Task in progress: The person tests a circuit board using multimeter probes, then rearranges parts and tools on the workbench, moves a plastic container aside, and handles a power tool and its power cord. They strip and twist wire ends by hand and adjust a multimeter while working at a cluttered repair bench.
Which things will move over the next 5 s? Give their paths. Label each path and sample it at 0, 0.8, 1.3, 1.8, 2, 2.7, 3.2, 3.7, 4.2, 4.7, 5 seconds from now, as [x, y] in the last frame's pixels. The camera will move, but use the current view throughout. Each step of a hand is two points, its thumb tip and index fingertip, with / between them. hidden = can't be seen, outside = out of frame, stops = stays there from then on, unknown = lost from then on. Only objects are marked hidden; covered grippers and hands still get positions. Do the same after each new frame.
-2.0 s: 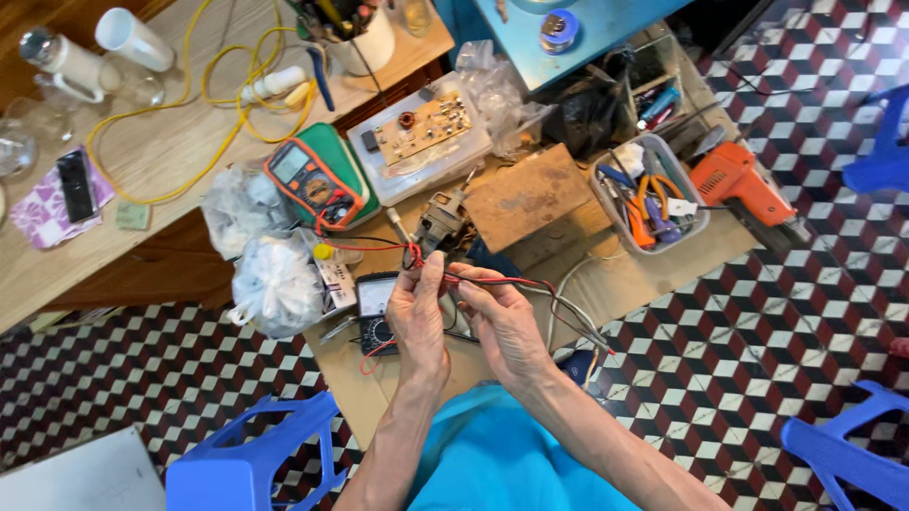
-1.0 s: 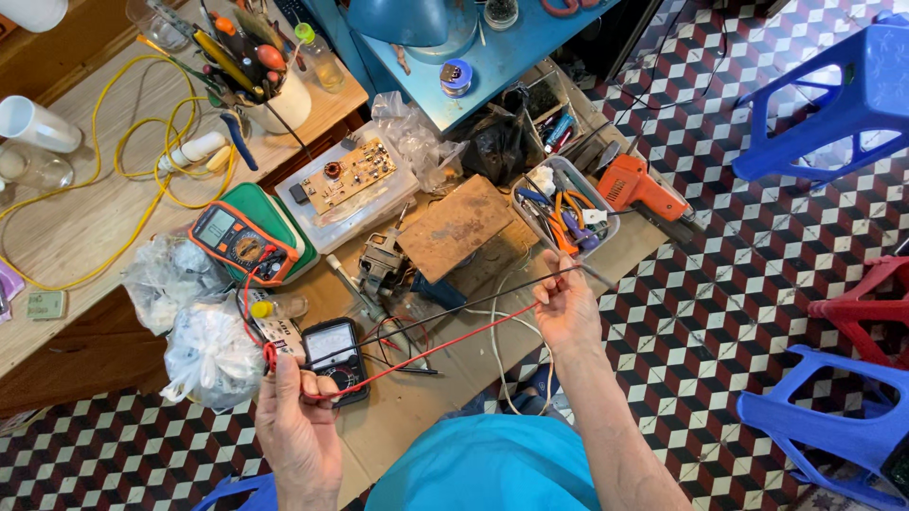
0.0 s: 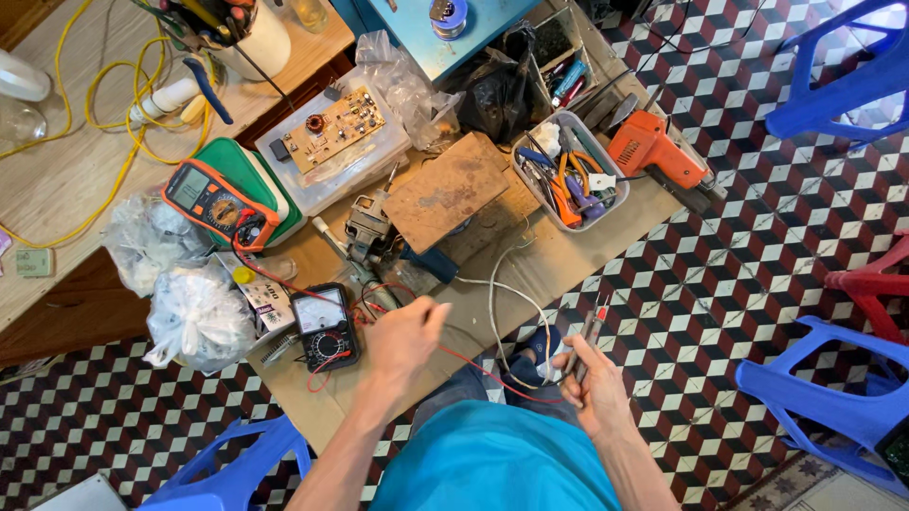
red multimeter probe with lead: [591, 338] [629, 264] [539, 134] [493, 125] [489, 129] [497, 161] [513, 191] [517, 193] [517, 194] [533, 179] [516, 163]
black multimeter probe with lead: [579, 342] [606, 268] [526, 152] [484, 133] [482, 136] [491, 167] [504, 201] [509, 203] [511, 208] [509, 242] [514, 238]
white cable with stripped wire ends: [496, 315] [490, 299] [502, 258] [520, 252] [522, 255] [542, 257] [535, 259] [539, 259] [538, 257] [544, 252] [542, 241]
left hand: [443, 311]/[434, 318] [478, 229]/[493, 216] [465, 181]/[464, 163] [474, 183]/[470, 173] [482, 189]/[476, 184] [474, 188]/[477, 180] [459, 185]/[461, 182] [462, 182]/[465, 181] [476, 178]/[466, 175] [485, 185]/[479, 174] [487, 173]/[484, 166]
right hand: [581, 338]/[567, 342] [615, 274]/[599, 261] [532, 150]/[524, 151] [479, 146]/[484, 154] [475, 157]/[480, 160] [480, 175]/[485, 185] [506, 199]/[502, 214] [511, 202]/[508, 216] [511, 200]/[509, 216] [494, 132]/[481, 133] [463, 141]/[452, 140]

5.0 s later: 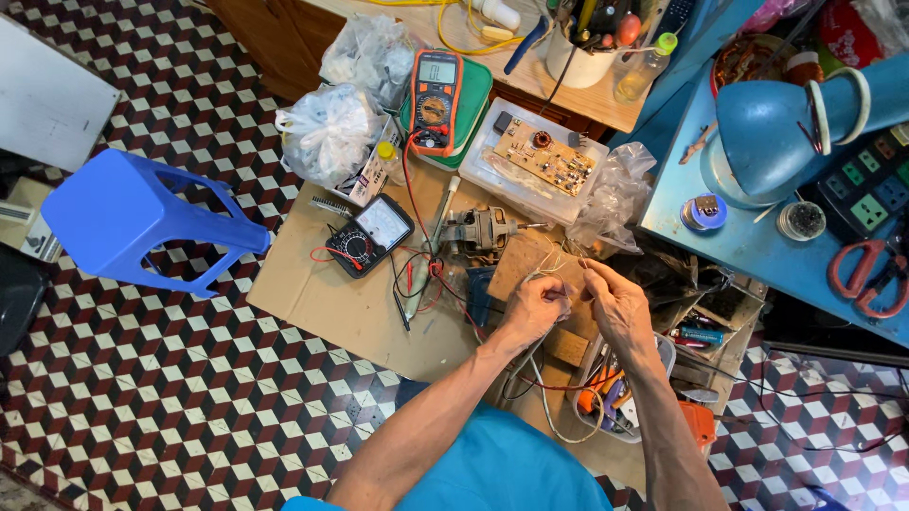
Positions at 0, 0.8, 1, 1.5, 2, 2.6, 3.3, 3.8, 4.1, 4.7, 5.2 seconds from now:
red multimeter probe with lead: [595, 326] [602, 314] [586, 313] [573, 304] [567, 305] [565, 303] [551, 332] [586, 351] [597, 324] [590, 323] [583, 328]
white cable with stripped wire ends: [541, 386] [544, 380] [543, 380] [530, 367] [527, 366] [525, 366] [523, 373] [522, 381] stops
left hand: [569, 302]/[573, 295] [575, 298]/[579, 292] [567, 293]/[571, 285] [553, 293]/[558, 281] [552, 295]/[555, 281] [550, 294]/[553, 282] [545, 288]/[549, 279] [553, 307]/[555, 300] stops
right hand: [589, 271]/[583, 258] [601, 278]/[594, 263] [590, 285]/[583, 273] [577, 283]/[571, 271] [573, 284]/[569, 272] [571, 283]/[566, 271] [556, 306]/[546, 297] [589, 314]/[582, 297] [583, 282]/[582, 263] [583, 290]/[573, 282] [576, 296]/[569, 284]

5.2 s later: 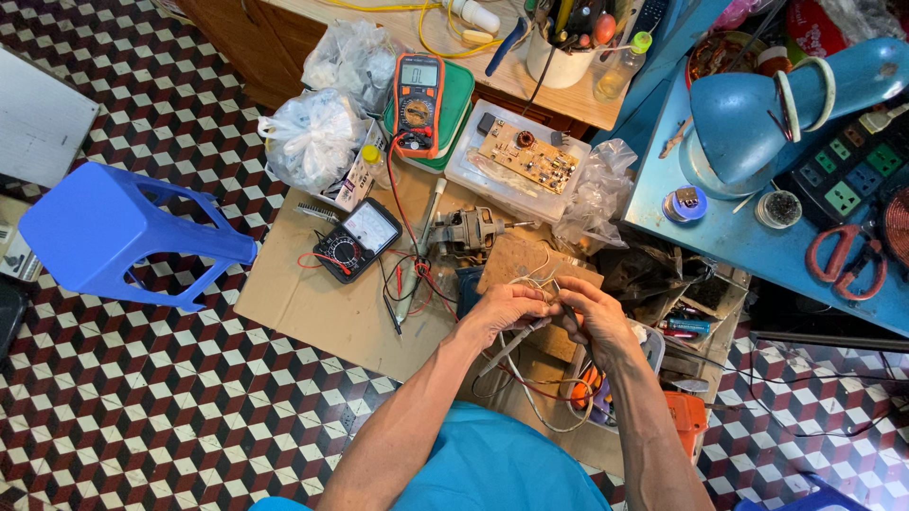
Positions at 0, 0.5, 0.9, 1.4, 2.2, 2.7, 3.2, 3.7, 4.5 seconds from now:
red multimeter probe with lead: [574, 324] [573, 323] [568, 314] [567, 315] [565, 322] [578, 322] [578, 302] stops
right hand: [566, 292]/[558, 281] [568, 294]/[555, 284] [568, 290]/[557, 280] [568, 290]/[557, 279] [565, 295]/[555, 283] [576, 292]/[567, 277] [572, 274]/[566, 260] stops

